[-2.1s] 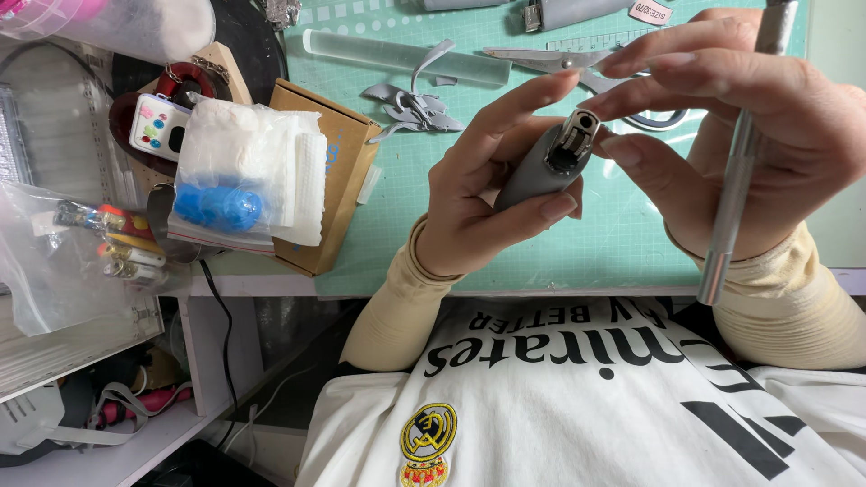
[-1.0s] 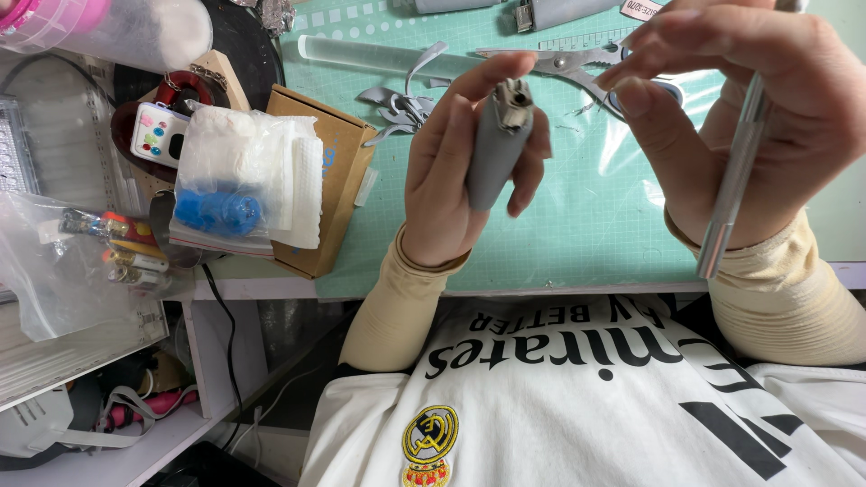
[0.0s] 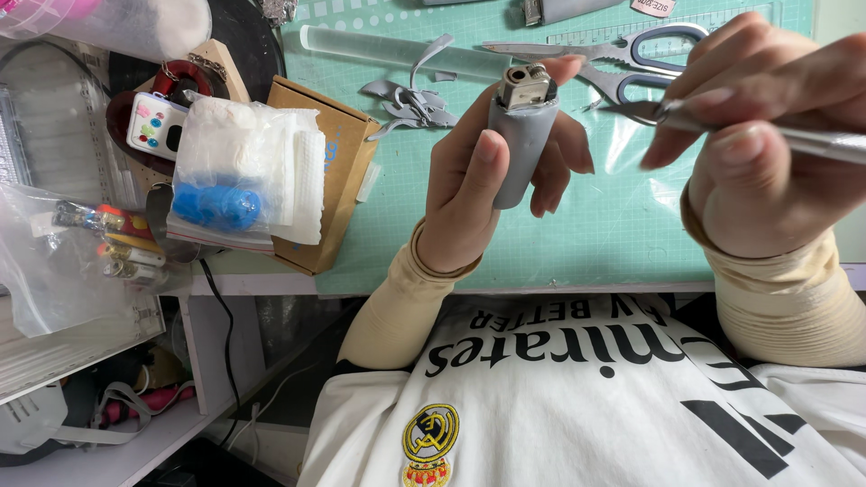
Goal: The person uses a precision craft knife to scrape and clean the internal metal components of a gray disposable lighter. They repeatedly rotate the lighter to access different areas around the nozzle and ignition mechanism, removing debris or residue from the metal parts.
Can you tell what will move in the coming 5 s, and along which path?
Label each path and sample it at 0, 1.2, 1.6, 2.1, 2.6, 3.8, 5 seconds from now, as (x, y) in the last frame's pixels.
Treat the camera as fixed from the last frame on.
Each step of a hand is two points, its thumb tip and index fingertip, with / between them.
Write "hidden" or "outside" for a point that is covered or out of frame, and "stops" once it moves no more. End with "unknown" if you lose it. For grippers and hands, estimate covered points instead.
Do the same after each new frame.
gray clay-covered lighter: (520, 135) (537, 132) (540, 134) (540, 132) (523, 129) (511, 109) (560, 152)
silver precision craft knife: (771, 137) (737, 155) (657, 143) (669, 146) (668, 156) (753, 108) (742, 125)
left hand: (486, 139)/(560, 81) (536, 146)/(570, 70) (554, 151)/(564, 79) (554, 152)/(558, 75) (571, 145)/(526, 71) (549, 133)/(483, 42) (596, 179)/(547, 98)
right hand: (710, 128)/(724, 92) (628, 96)/(645, 85) (606, 123)/(614, 108) (622, 121)/(625, 109) (594, 137)/(625, 124) (732, 101)/(700, 85) (689, 122)/(712, 105)

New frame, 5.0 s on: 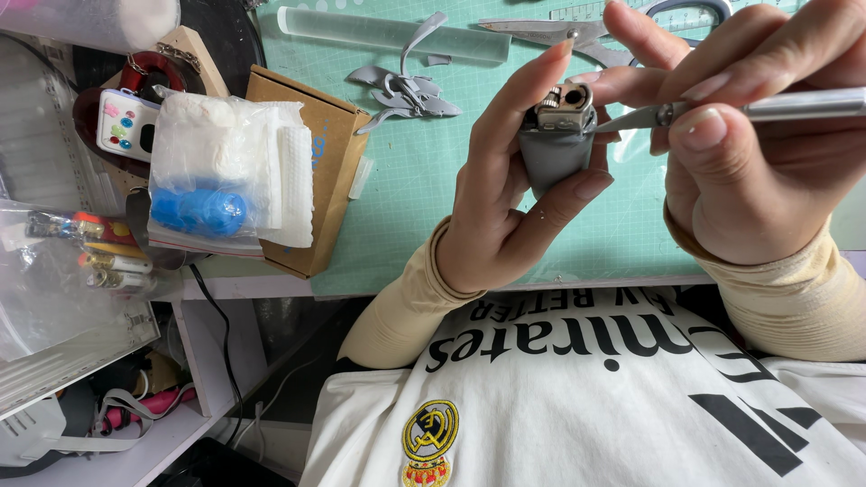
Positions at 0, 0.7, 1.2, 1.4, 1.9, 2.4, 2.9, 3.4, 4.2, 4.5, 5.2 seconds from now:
gray clay-covered lighter: (556, 143) (556, 161) (555, 174) (555, 173) (554, 171) (555, 166) (551, 162) (553, 144) (553, 130) (562, 127) (563, 132)
silver precision craft knife: (758, 108) (762, 128) (776, 145) (773, 153) (776, 160) (781, 163) (776, 158) (737, 162) (729, 171) (733, 142) (819, 119)
left hand: (596, 170)/(540, 85) (588, 203)/(551, 89) (582, 226)/(553, 97) (584, 224)/(557, 94) (585, 216)/(551, 95) (586, 212)/(555, 90) (585, 205)/(544, 82) (590, 161)/(550, 93) (581, 143)/(551, 78) (583, 143)/(560, 83) (599, 172)/(565, 56)
right hand: (699, 107)/(724, 87) (701, 124)/(721, 114) (727, 142)/(730, 131) (717, 146)/(714, 133) (702, 149)/(709, 141) (705, 146)/(720, 140) (739, 161)/(715, 140) (620, 130)/(648, 125) (605, 139)/(644, 122) (600, 123)/(669, 79) (662, 83)/(708, 35)

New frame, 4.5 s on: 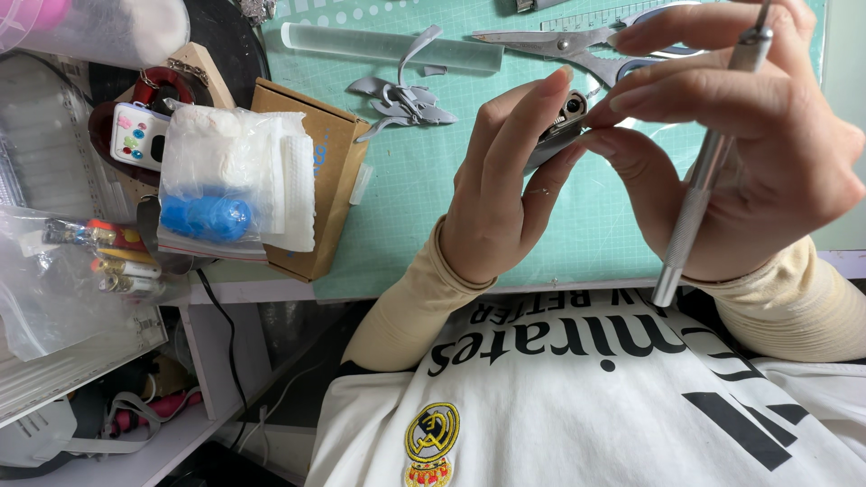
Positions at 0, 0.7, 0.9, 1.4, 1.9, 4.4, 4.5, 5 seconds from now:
gray clay-covered lighter: (555, 133) (555, 138) (527, 142) (449, 95) (416, 76) (443, 78) (449, 78) (462, 87)
silver precision craft knife: (714, 149) (800, 126) (832, 131) (611, 135) (577, 227) stops
tiny gray clay sliver: hidden hidden (583, 99) (583, 99) (583, 99) (583, 99) (599, 95) (578, 77)
left hand: (577, 147)/(552, 90) (592, 176)/(556, 64) (544, 168)/(514, 39) (389, 124)/(377, 15) (385, 87)/(343, 13) (415, 83)/outside (419, 83)/outside (530, 108)/outside
right hand: (591, 129)/(655, 86) (651, 89)/(695, 42) (666, 86)/(695, 47) (602, 126)/(610, 104) (583, 176)/(584, 159) (642, 50)/(652, 19) (606, 98)/(605, 78) (587, 83)/(586, 67)

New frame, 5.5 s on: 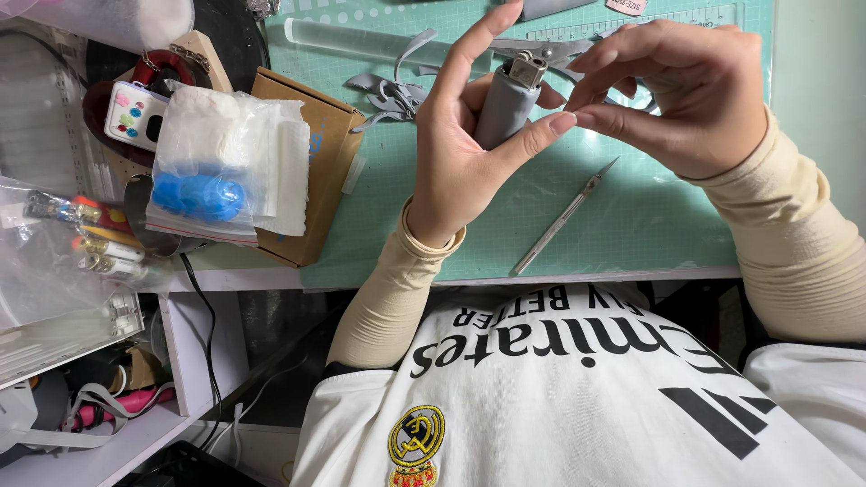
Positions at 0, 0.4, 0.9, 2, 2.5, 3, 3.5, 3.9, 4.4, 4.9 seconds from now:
tiny gray clay sliver: (571, 115) (568, 112) (569, 104) (566, 97) (577, 91) (586, 85) (563, 99) (560, 101) (563, 103) (557, 110)
left hand: (568, 120)/(514, 8) (561, 119)/(517, 15) (549, 121)/(479, 7) (550, 118)/(461, 13) (539, 108)/(444, 6) (543, 100)/(446, 4) (551, 110)/(456, 11) (548, 111)/(453, 12) (553, 114)/(448, 8) (547, 114)/(441, 9)
right hand: (588, 117)/(595, 70) (590, 110)/(602, 57) (604, 77)/(608, 45) (586, 103)/(605, 34) (595, 94)/(615, 16) (606, 94)/(624, 11) (580, 103)/(595, 31) (578, 114)/(605, 40) (584, 115)/(611, 37) (575, 117)/(607, 31)

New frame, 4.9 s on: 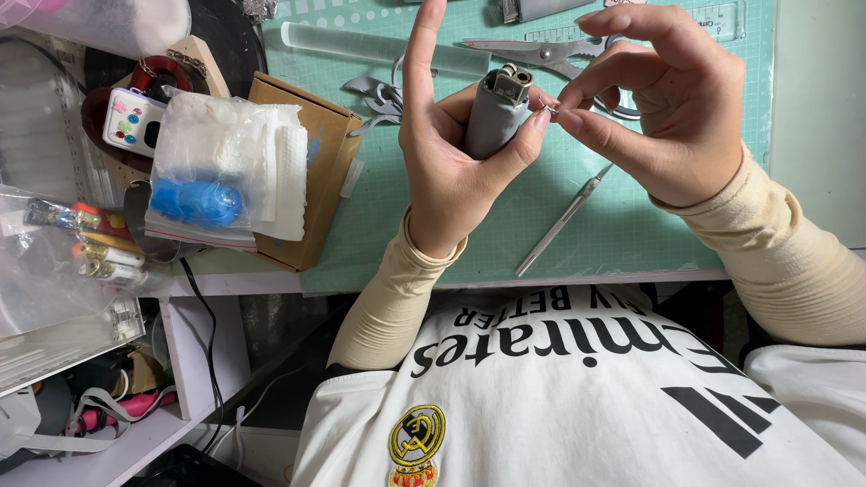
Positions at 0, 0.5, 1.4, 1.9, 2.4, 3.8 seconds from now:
left hand: (539, 115)/(432, 13) (539, 114)/(430, 11) (543, 113)/(435, 19) (541, 113)/(434, 13) (542, 110)/(437, 15) (546, 127)/(456, 11)
right hand: (567, 117)/(597, 32) (585, 94)/(604, 53) (588, 108)/(587, 65) (587, 105)/(593, 58) (576, 110)/(573, 67) (602, 93)/(629, 21)

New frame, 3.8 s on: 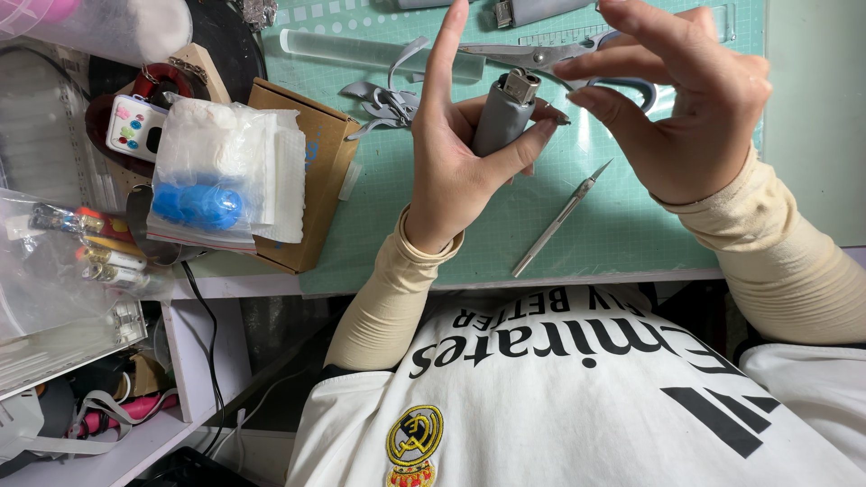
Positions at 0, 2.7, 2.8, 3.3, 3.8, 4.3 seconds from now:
gray clay-covered lighter: (505, 114) (348, 66) (375, 52) (467, 35) (742, 73) (758, 144)
left hand: (542, 126)/(452, 13) (404, 67)/outside (392, 56)/outside (337, 39)/outside (506, 128)/(500, 46) (477, 136)/(483, 84)

